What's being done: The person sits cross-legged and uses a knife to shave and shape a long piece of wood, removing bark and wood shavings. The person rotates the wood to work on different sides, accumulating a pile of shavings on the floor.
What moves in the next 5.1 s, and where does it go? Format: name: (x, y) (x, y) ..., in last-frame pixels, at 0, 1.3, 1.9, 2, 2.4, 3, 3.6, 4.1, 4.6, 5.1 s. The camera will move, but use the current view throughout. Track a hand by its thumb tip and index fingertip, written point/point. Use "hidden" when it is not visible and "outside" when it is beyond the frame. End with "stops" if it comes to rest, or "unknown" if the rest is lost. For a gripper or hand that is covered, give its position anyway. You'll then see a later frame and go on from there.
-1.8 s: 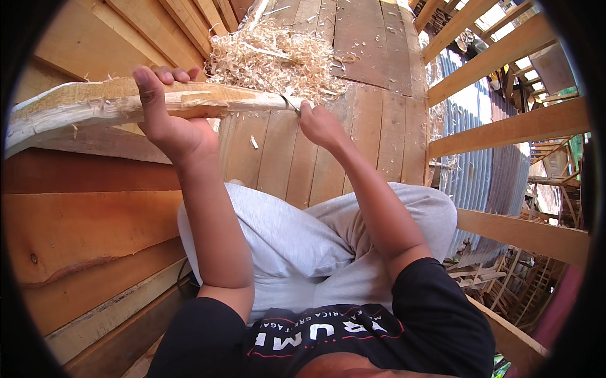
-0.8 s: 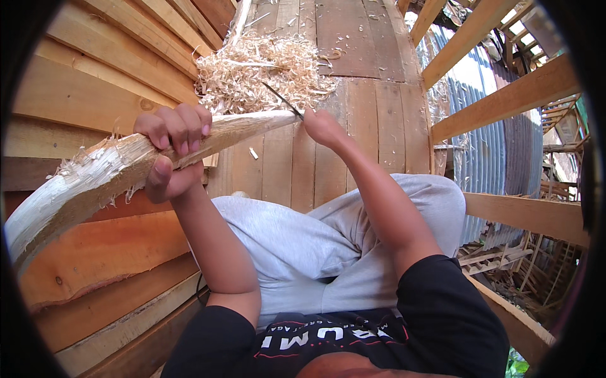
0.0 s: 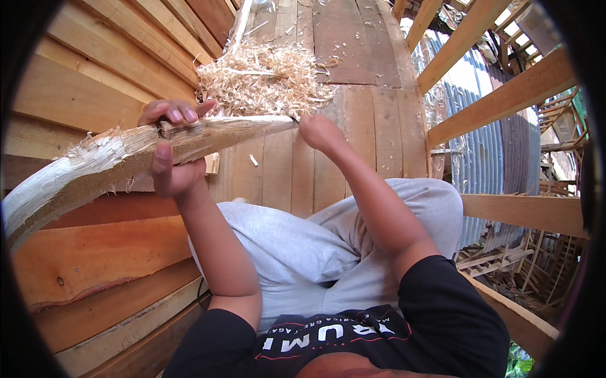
long curved wooden stick: (147, 149) (159, 145) (146, 145) (145, 145) (146, 144) (145, 148) (138, 145) (131, 151) (129, 153) (137, 165)
knife with dark handle: (295, 118) (287, 114) (295, 113) (295, 113) (294, 112) (307, 124) (299, 114) (303, 121) (296, 119) (313, 84)
left hand: (155, 151)/(157, 105) (145, 139)/(153, 124) (151, 140)/(159, 122) (151, 139)/(159, 121) (151, 140)/(159, 121) (150, 149)/(158, 129) (150, 142)/(159, 125) (140, 145)/(150, 127) (139, 145)/(147, 127) (120, 163)/(131, 139)
right hand: (307, 117)/(310, 128) (300, 116)/(313, 125) (308, 110)/(310, 124) (305, 110)/(309, 128) (292, 114)/(310, 131) (298, 114)/(315, 133) (298, 111)/(314, 135) (301, 116)/(314, 137) (302, 114)/(316, 133) (321, 94)/(327, 90)

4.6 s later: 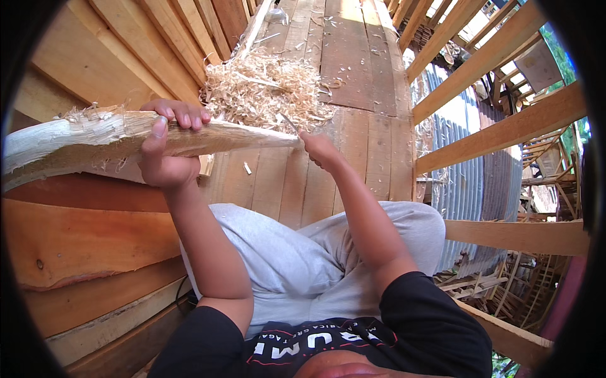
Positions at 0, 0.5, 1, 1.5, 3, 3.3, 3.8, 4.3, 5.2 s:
long curved wooden stick: (142, 134) (152, 149) (136, 145) (138, 142) (162, 139) (160, 137) (159, 135) (164, 137) (156, 136)
knife with dark handle: (297, 132) (319, 102) (310, 107) (313, 106) (291, 134) (287, 130) (283, 129) stops
left hand: (156, 127)/(167, 111) (135, 142)/(151, 119) (140, 140)/(152, 120) (140, 138)/(152, 118) (179, 161)/(187, 126) (175, 158)/(182, 122) (167, 155)/(176, 121) (167, 160)/(175, 125) (157, 147)/(164, 114)
right hand: (303, 129)/(314, 149) (325, 112)/(331, 110) (320, 121)/(314, 101) (321, 119)/(316, 103) (299, 130)/(297, 145) (300, 130)/(298, 145) (298, 129)/(296, 147) (297, 128)/(296, 144) (288, 128)/(293, 146)

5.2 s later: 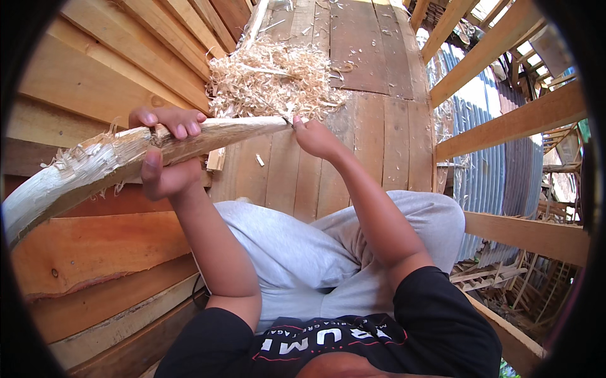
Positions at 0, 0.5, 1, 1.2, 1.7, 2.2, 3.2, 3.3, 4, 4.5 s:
long curved wooden stick: (147, 146) (155, 129) (145, 128) (137, 127) (148, 129) (149, 128) (137, 141) (149, 139) (147, 145) (153, 144)
knife with dark handle: (289, 121) (269, 119) (272, 119) (313, 130) (288, 121) (288, 121) (295, 115) (304, 128) (295, 112) (309, 127)
left hand: (148, 158)/(153, 123) (135, 122)/(150, 109) (139, 109)/(156, 110) (138, 112)/(157, 106) (128, 115)/(150, 110) (128, 114)/(148, 110) (134, 119)/(159, 117) (129, 123)/(152, 122) (113, 136)/(137, 133) (109, 135)/(135, 134)
right hand: (296, 118)/(303, 136) (282, 123)/(292, 141) (286, 127)/(292, 139) (310, 129)/(315, 142) (290, 125)/(297, 142) (292, 123)/(296, 131) (297, 114)/(306, 137) (299, 116)/(314, 134) (297, 112)/(308, 137) (300, 112)/(315, 130)

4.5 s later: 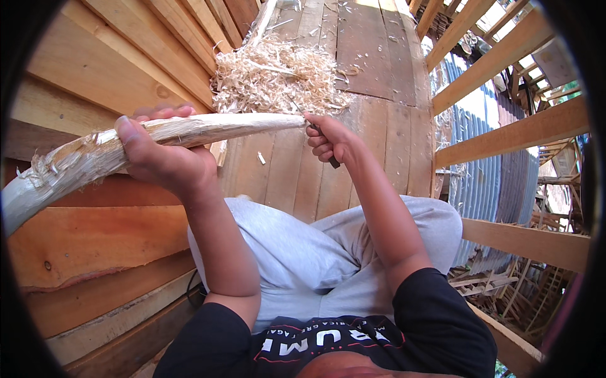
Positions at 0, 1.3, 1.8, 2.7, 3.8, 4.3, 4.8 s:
long curved wooden stick: (161, 134) (176, 142) (166, 148) (164, 149) (278, 35) (229, 28) (189, 73)
knife with dark handle: (313, 128) (306, 105) (311, 118) (318, 117) (320, 141) (344, 107) (338, 123)
left hand: (116, 121)/(141, 123) (98, 147)/(128, 143) (87, 152)/(115, 153) (82, 160)/(116, 152) outside (256, 18)/(255, 35) (178, 48)/(199, 61)
right hand: (305, 113)/(320, 132) (308, 104)/(314, 129) (307, 106)/(324, 128) (315, 103)/(326, 128) (320, 123)/(326, 138) (347, 116)/(349, 136) (338, 128)/(336, 121)

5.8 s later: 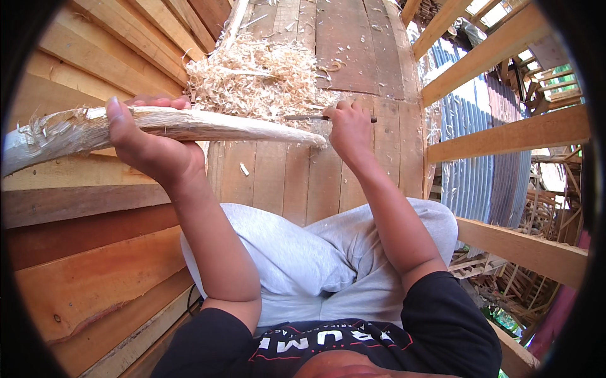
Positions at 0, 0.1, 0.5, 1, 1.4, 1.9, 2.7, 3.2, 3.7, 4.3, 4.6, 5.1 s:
long curved wooden stick: (161, 124) (162, 126) (157, 132) (161, 132) (153, 144) (153, 146) (154, 148) (156, 149) (150, 156) (143, 161) (145, 157) (147, 139)
knife with dark handle: (325, 118) (326, 113) (338, 116) (346, 128) (352, 116) (352, 119) (364, 123) (360, 127) (344, 127) (336, 144) (330, 129) (324, 111)
left hand: (110, 101)/(137, 107) (103, 108)/(133, 111) (88, 124)/(123, 121) (89, 123)/(121, 121) (72, 139)/(108, 131) (65, 145)/(99, 139) (61, 155)/(94, 144) (61, 154)/(92, 143) (54, 166)/(86, 151) (56, 166)/(89, 151) (59, 158)/(92, 146) (78, 148)/(119, 132)
right hand: (338, 122)/(329, 115) (339, 119)/(330, 114) (332, 115)/(348, 124) (346, 130)/(355, 128) (359, 121)/(362, 120) (363, 125)/(360, 118) (376, 131)/(366, 122) (371, 137)/(369, 136) (361, 137)/(353, 130) (349, 141)/(342, 135) (342, 133)/(338, 128) (328, 119)/(327, 126)

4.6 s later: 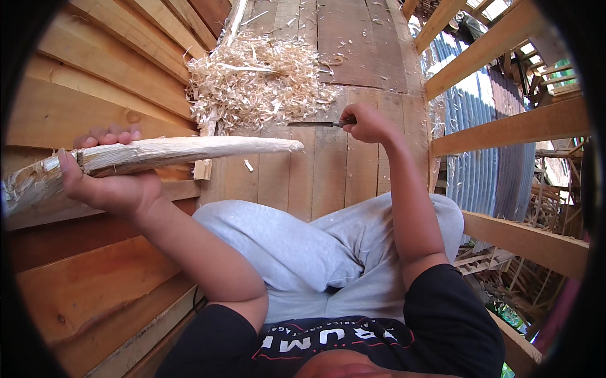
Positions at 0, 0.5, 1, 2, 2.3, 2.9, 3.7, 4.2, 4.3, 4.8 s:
long curved wooden stick: (147, 154) (149, 135) (155, 136) (158, 139) (158, 141) (158, 142) (138, 163) (120, 171) (117, 173) (114, 178)
knife with dark handle: (333, 124) (327, 106) (328, 91) (337, 97) (344, 99) (345, 99) (340, 84) (328, 111) (319, 119) (284, 167)
left hand: (60, 157)/(94, 145) (79, 146)/(120, 130) (89, 144)/(133, 126) (69, 174)/(117, 145) (67, 173)/(115, 145) (65, 174)/(112, 146) (45, 187)/(81, 159) (54, 172)/(83, 155) (50, 176)/(78, 158) (43, 200)/(73, 177)
right hand: (346, 128)/(342, 123) (332, 113)/(330, 121) (330, 95)/(334, 119) (336, 87)/(347, 116) (340, 86)/(346, 118) (345, 86)/(352, 115) (342, 94)/(345, 87) (336, 118)/(336, 115) (330, 124)/(328, 121) (304, 163)/(294, 159)

